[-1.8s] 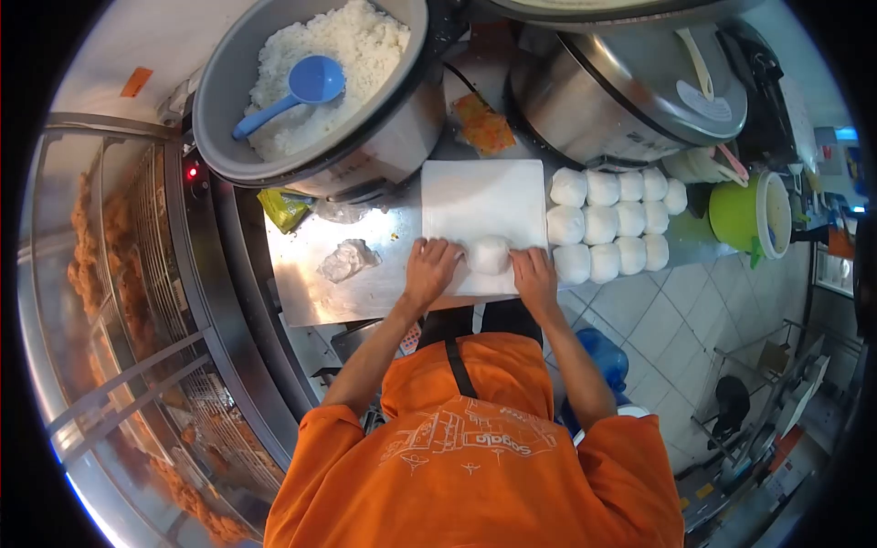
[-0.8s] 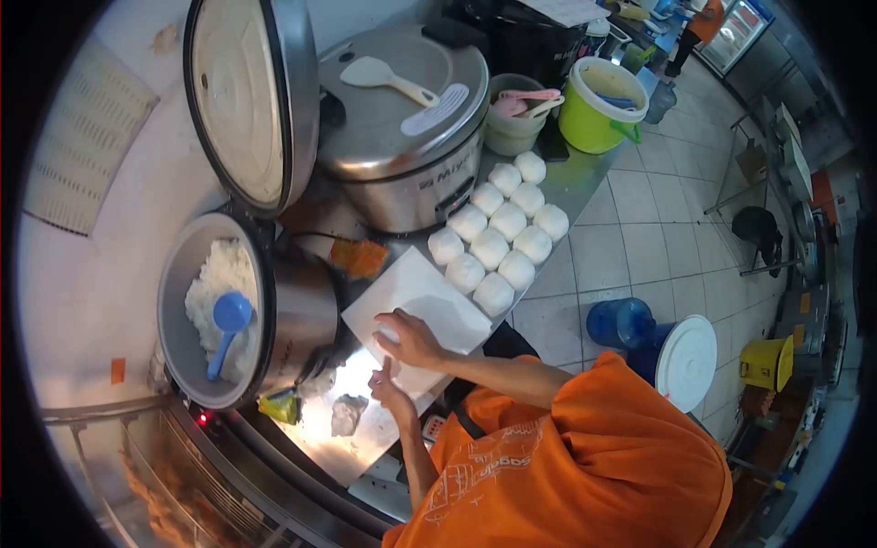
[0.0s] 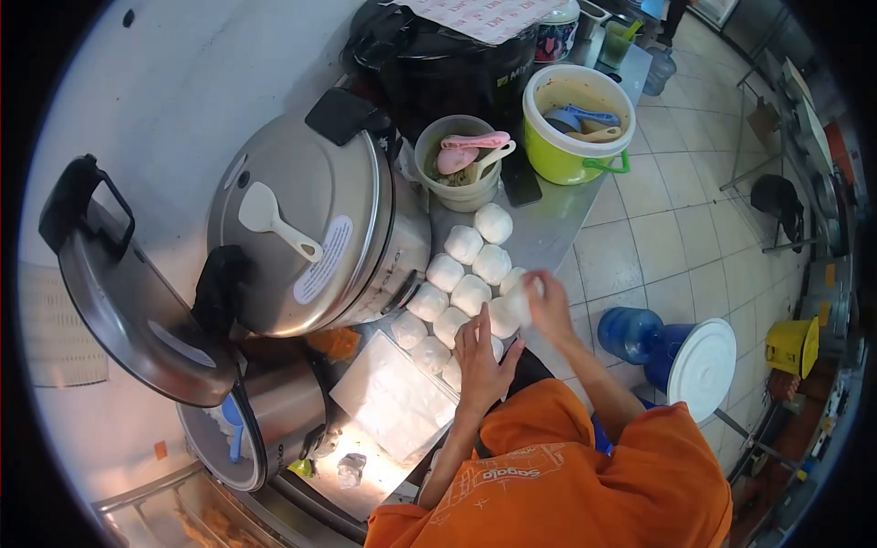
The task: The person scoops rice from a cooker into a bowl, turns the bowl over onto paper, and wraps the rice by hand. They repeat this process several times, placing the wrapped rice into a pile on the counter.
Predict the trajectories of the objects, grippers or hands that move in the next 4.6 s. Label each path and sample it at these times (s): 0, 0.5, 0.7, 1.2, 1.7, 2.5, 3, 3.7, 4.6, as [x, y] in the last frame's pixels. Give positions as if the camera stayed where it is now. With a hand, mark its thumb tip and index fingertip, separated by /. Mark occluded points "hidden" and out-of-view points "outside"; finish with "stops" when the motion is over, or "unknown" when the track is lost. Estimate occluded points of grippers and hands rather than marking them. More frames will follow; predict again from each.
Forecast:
blue plastic rice scoop: [233, 414] [233, 414] [233, 414] [233, 414] [239, 442] [233, 370] [270, 418] [259, 449] [245, 416]
paper-wrapped rice ball: [529, 286] [521, 242] [520, 241] [505, 224] stops
left hand: [514, 341]/[485, 309] [411, 409]/[401, 395] [386, 430]/[379, 418] [305, 477]/[305, 469] [303, 495]/[303, 488] [282, 480]/[255, 481] [284, 480]/[257, 478] [285, 480]/[257, 479] [289, 491]/[266, 479]
right hand: [528, 278]/[527, 274] [516, 248]/[530, 222] [519, 252]/[531, 221] [239, 523]/[238, 516] [236, 451]/[230, 449] [217, 388]/[213, 381] [244, 434]/[246, 425] [241, 463]/[241, 453] [228, 427]/[237, 420]

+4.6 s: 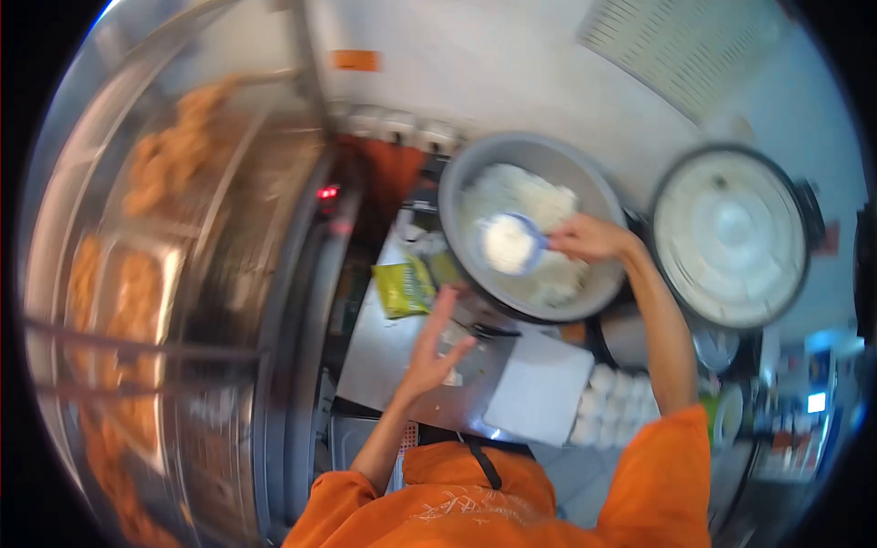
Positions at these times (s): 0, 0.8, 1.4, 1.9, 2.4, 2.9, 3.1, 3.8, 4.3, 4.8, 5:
blue plastic rice scoop: [514, 244] [532, 252] [530, 251] [545, 239] [595, 365] [508, 382] [512, 375] [510, 359] [508, 355] [510, 371] [519, 377]
molded portion of white rice: [508, 244] hidden hidden [538, 247] [609, 361] hidden hidden hidden hidden hidden hidden
left hand: [477, 343]/[455, 293] [494, 343]/[462, 290] [490, 344]/[456, 291] [462, 343]/[464, 327] [505, 391]/[518, 385] [517, 403]/[540, 369] [506, 403]/[540, 360] stops
right hand: [554, 248]/[545, 251] [523, 274]/[523, 268] [543, 277]/[533, 265] [585, 265]/[573, 264] [628, 398]/[628, 381] [530, 431]/[541, 412] [526, 416]/[551, 400] [531, 389]/[539, 375] [536, 384]/[539, 371] [539, 391]/[542, 370] [547, 402]/[564, 378]

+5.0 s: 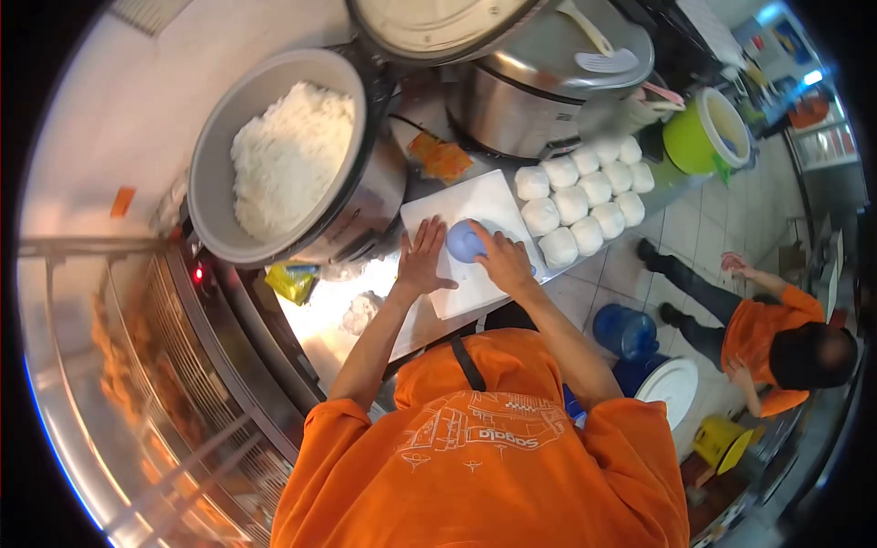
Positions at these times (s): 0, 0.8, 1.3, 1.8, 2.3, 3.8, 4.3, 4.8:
blue plastic rice scoop: [466, 241] [309, 143] [282, 187] stops
left hand: [453, 290]/[440, 224] [450, 307]/[452, 295] [445, 271]/[445, 268] [439, 254]/[437, 251] [489, 268]/[471, 237] [445, 242]/[458, 213] [424, 268]/[433, 247] [447, 265]/[445, 252]
right hand: [479, 257]/[472, 224] [318, 147]/[295, 102] [488, 271]/[489, 257] [483, 239]/[486, 237] [475, 206]/[478, 201] [495, 249]/[484, 242] [500, 245]/[486, 235] [499, 254]/[497, 243]

